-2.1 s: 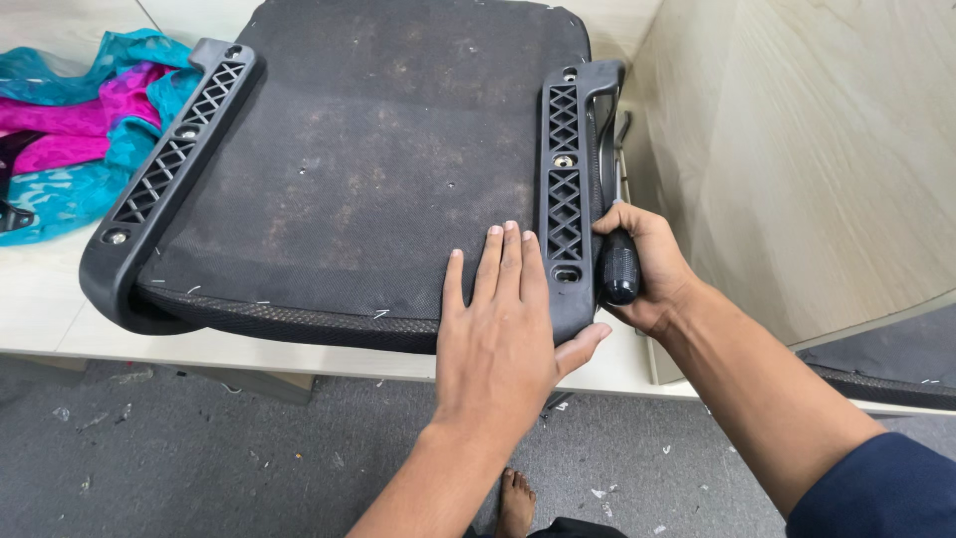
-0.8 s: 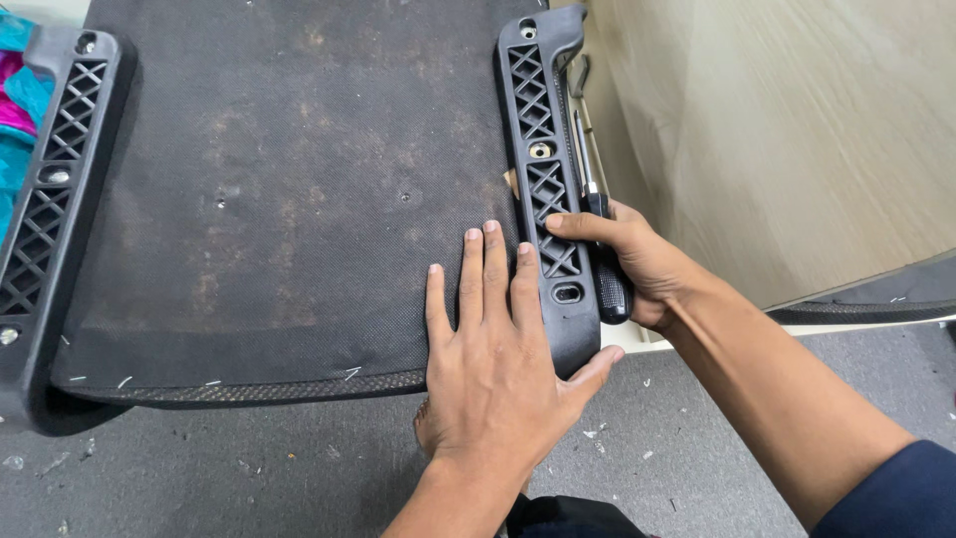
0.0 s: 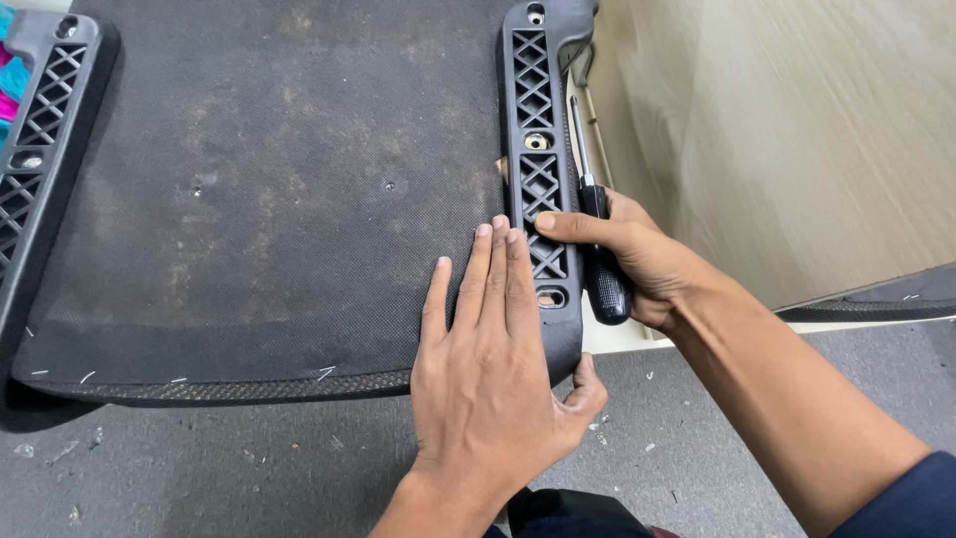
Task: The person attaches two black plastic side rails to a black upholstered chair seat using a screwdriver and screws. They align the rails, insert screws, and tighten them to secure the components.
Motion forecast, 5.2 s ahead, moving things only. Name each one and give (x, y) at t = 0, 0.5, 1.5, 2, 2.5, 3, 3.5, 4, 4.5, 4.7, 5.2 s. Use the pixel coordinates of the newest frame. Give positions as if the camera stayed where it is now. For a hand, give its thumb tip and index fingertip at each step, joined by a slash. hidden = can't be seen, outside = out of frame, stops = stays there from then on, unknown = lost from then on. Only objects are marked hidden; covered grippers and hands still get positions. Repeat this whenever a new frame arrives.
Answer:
black upholstered chair seat: (291, 164) (295, 165) (293, 166) (285, 174) (292, 171) (313, 159) (284, 171) (277, 160) (282, 156) stops
black plastic lattice side rail: (538, 146) (539, 152) (537, 160) (534, 166) (534, 171) (538, 164) (541, 170) (553, 150) (556, 143) (562, 144) (575, 139)
black plastic lattice side rail: (30, 164) (30, 164) (30, 164) (30, 164) (30, 164) (30, 164) (36, 174) (23, 164) (43, 155) (45, 155) (70, 165)
black-handled screwdriver: (596, 221) (598, 216) (597, 221) (594, 218) (594, 223) (598, 242) (597, 245) (601, 201) (608, 205) (605, 198) (610, 133)
left hand: (578, 359)/(503, 236) (581, 370)/(511, 255) (593, 377)/(516, 259) (599, 389)/(511, 266) (463, 347)/(455, 274) (137, 251)/(151, 213) (48, 224)/(72, 237) (38, 215)/(65, 222) (49, 202)/(91, 210) (56, 203)/(94, 201) (90, 213)/(116, 218)
right hand: (543, 222)/(526, 205) (548, 208)/(525, 193) (544, 194)/(532, 211) (535, 202)/(528, 222) (534, 210)/(530, 228) (535, 211)/(533, 226) (541, 212)/(540, 227) (555, 192)/(558, 219) (552, 181)/(558, 220) (561, 171)/(576, 195) (570, 132)/(601, 131)

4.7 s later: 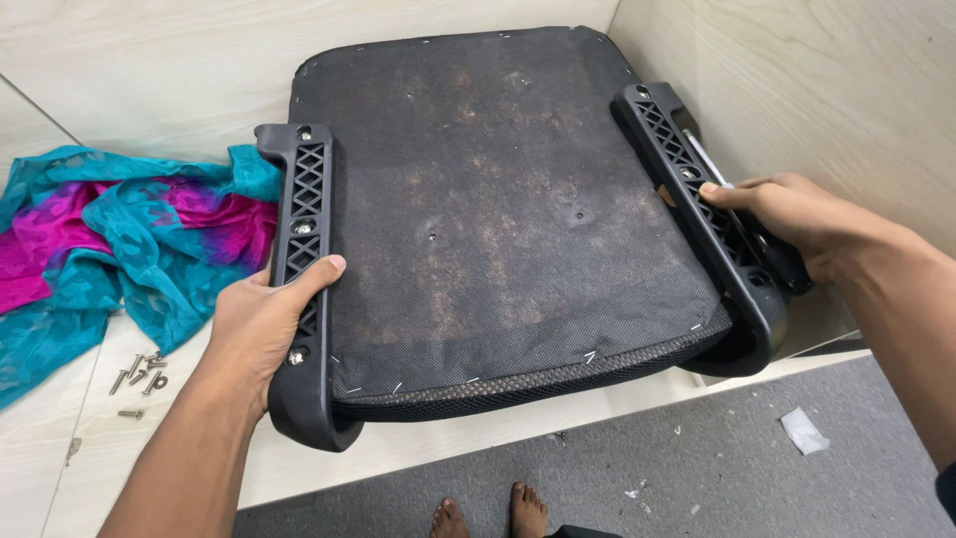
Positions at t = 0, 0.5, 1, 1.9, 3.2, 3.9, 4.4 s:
black upholstered chair seat: (496, 211) (488, 209) (496, 211) (490, 225) (401, 214) (374, 210) (379, 214)
black plastic lattice side rail: (693, 179) (698, 171) (372, 112) stops
black plastic lattice side rail: (303, 233) (313, 241) (320, 248) (315, 258) (302, 285) (322, 278) (329, 281)
black-handled screwdriver: (742, 214) (736, 166) (638, 138) (493, 220) (256, 171) (261, 170) (268, 172)
left hand: (336, 266)/(336, 267) (349, 274)/(347, 280) (337, 264)/(352, 282) (260, 267)/(315, 271) (191, 284)/(240, 264) (141, 414)/(93, 419) (138, 409)/(104, 410)
right hand: (707, 198)/(706, 218) (706, 169)/(721, 166) (622, 156)/(640, 142) (478, 244)/(491, 208) (244, 281)/(300, 186) (261, 270)/(305, 183) (266, 271)/(314, 181)

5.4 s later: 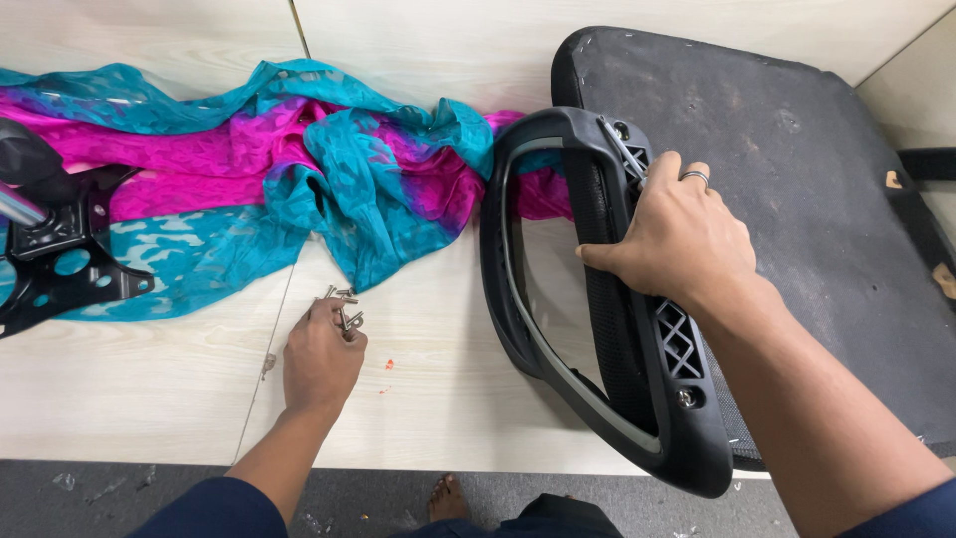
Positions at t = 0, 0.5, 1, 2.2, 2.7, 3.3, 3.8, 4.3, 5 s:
black upholstered chair seat: (762, 239) (769, 241) (799, 244) (789, 226) (785, 234) (754, 226) (754, 236) (773, 244) (784, 246)
black plastic lattice side rail: (650, 284) (651, 286) (646, 319) (602, 319) (625, 290) (633, 283) (635, 279) (630, 284) (613, 292)
black-handled screwdriver: (632, 160) (632, 162) hidden (597, 123) (606, 151) (609, 152) (615, 157) (605, 151) (602, 149)
silver screw: (338, 311) (363, 289) (660, 148) (774, 210) stops
silver screw: (309, 306) (309, 306) (309, 306) (309, 306) (309, 306) (309, 306) (297, 310) (353, 242) (588, 109)
left hand: (353, 331)/(339, 304) (376, 291)/(353, 267) (675, 174)/(664, 121) (756, 191)/(767, 131) (406, 208)/(400, 186) (303, 330)/(281, 316) (298, 319)/(293, 325) (357, 252)/(347, 257) (579, 122)/(566, 122)
right hand: (586, 260)/(671, 185) (587, 261)/(672, 185) (588, 258)/(643, 174) (576, 235)/(614, 205) (569, 256)/(641, 180) (563, 254)/(648, 178) (564, 254)/(647, 182) (563, 252)/(639, 187) (558, 246)/(630, 178)

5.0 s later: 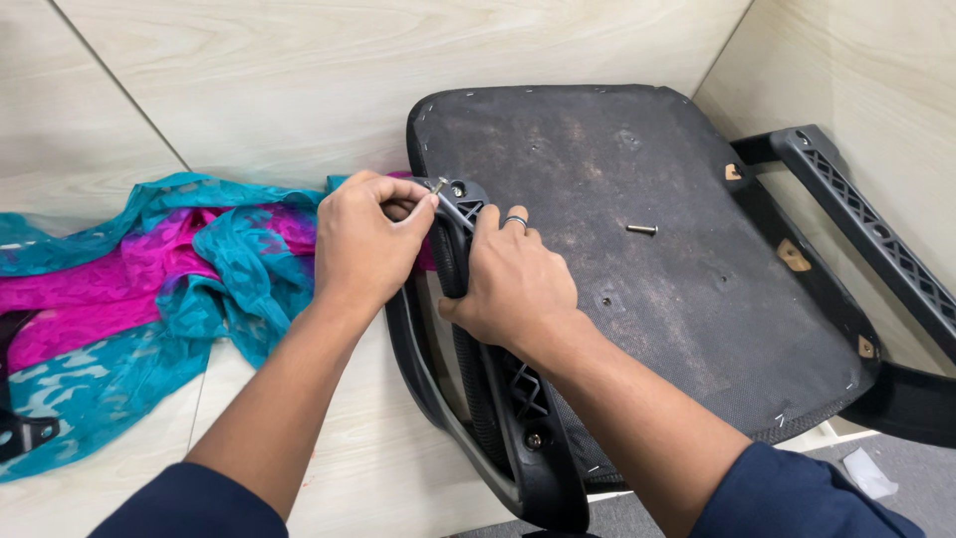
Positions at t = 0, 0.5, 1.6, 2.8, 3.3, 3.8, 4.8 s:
black upholstered chair seat: (635, 269) (631, 260) (615, 259) (587, 265) (594, 270) (596, 269) (605, 264)
silver screw: (438, 187) (530, 185) (528, 210) stops
short silver screw: (252, 411) (252, 411) (252, 411) (252, 411) (249, 411) (247, 407) (382, 220)
left hand: (431, 200)/(422, 202) (516, 185)/(514, 179) (445, 161)/(441, 147) (266, 410)/(258, 398) (256, 411)/(256, 398) (254, 409)/(250, 406) (373, 226)/(365, 214)

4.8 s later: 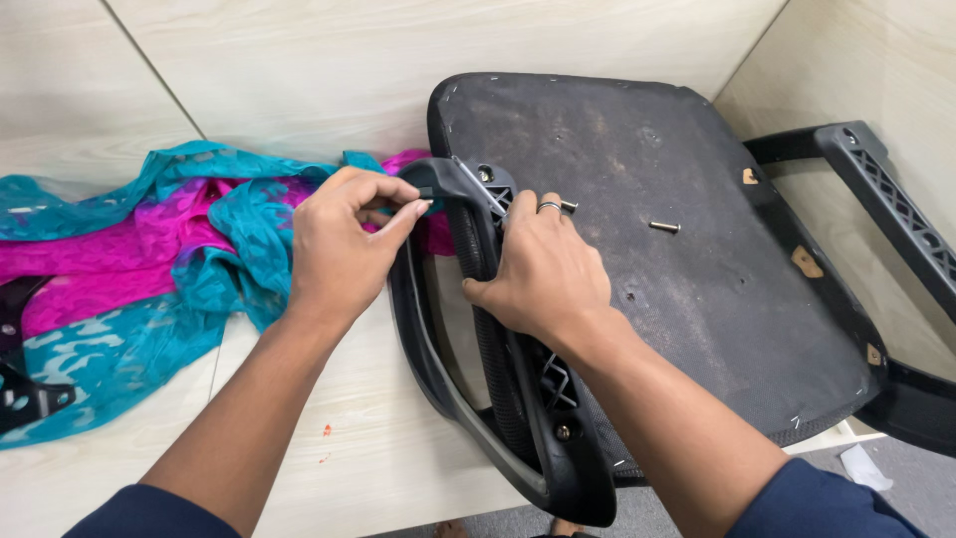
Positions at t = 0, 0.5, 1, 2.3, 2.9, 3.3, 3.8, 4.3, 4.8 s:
black upholstered chair seat: (654, 257) (650, 257) (644, 256) (648, 259) (653, 263) (667, 268) (655, 270) (650, 274) (602, 278)
black plastic lattice side rail: (908, 217) (908, 217) (908, 217) (908, 217) (908, 217) (908, 217) (908, 217) (908, 217) (913, 250)
black plastic lattice side rail: (535, 332) (527, 337) (521, 345) (528, 339) (532, 321) (540, 292) (517, 297) (509, 299) (461, 309)
black-handled screwdriver: (490, 199) hidden hidden (481, 200) (491, 204) (584, 228) (797, 182) (922, 186) hidden
short silver screw: (426, 199) (570, 160) (572, 200) (587, 221) stops
left hand: (418, 205)/(410, 192) (566, 158)/(563, 144) (567, 195)/(572, 186) (411, 179)/(399, 173) (445, 241)/(538, 271) (468, 235)/(538, 259) (456, 254)/(502, 268) (449, 256)/(495, 268) (422, 274)/(460, 282)
right hand: (471, 292)/(523, 227) (468, 287)/(521, 211) (471, 290)/(522, 214) (465, 294)/(515, 224) (464, 281)/(524, 226) (573, 262)/(573, 221) (778, 196)/(793, 215) (907, 205)/(893, 215) (828, 255)/(813, 268)

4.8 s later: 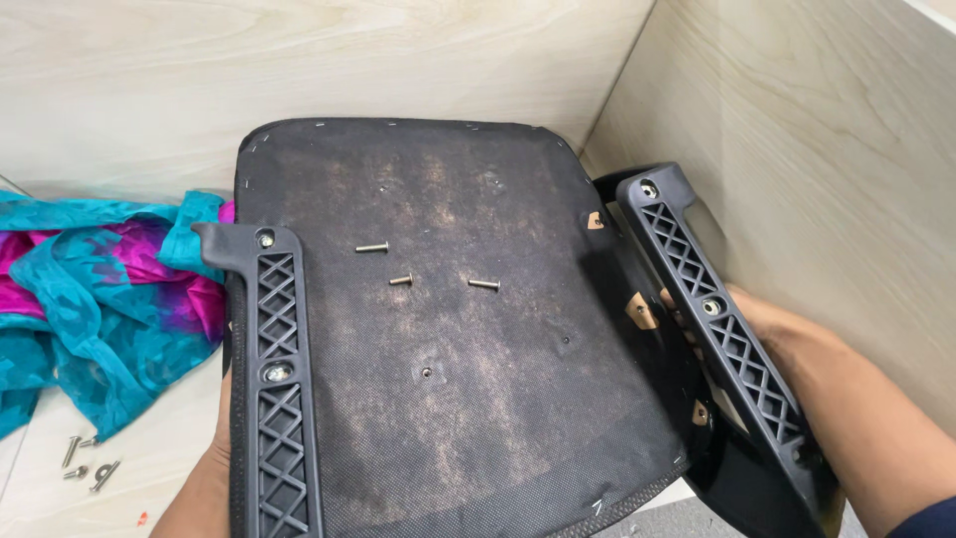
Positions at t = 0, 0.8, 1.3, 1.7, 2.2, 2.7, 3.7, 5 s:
black upholstered chair seat: (456, 326) (459, 326) (453, 318) (463, 316) (489, 318) (489, 318) (482, 319) (504, 319)
black plastic lattice side rail: (714, 309) (712, 320) (684, 317) (682, 317) (686, 315) (692, 312) (689, 302) (722, 288)
black plastic lattice side rail: (278, 375) (275, 373) (255, 383) (253, 381) (267, 373) stops
left hand: (246, 334)/(301, 337) (233, 338)/(289, 341) (218, 328)/(275, 335) (207, 272)/(246, 284) (343, 250)/(234, 250) (718, 333)/(656, 249) outside/(697, 361) (813, 516)/(707, 336)
right hand: (684, 296)/(672, 309) (692, 318)/(684, 328) (688, 289)/(667, 305) (687, 288)/(668, 309) (690, 287)/(670, 309) (690, 281)/(665, 303) (694, 276)/(672, 292) (705, 275)/(678, 304)

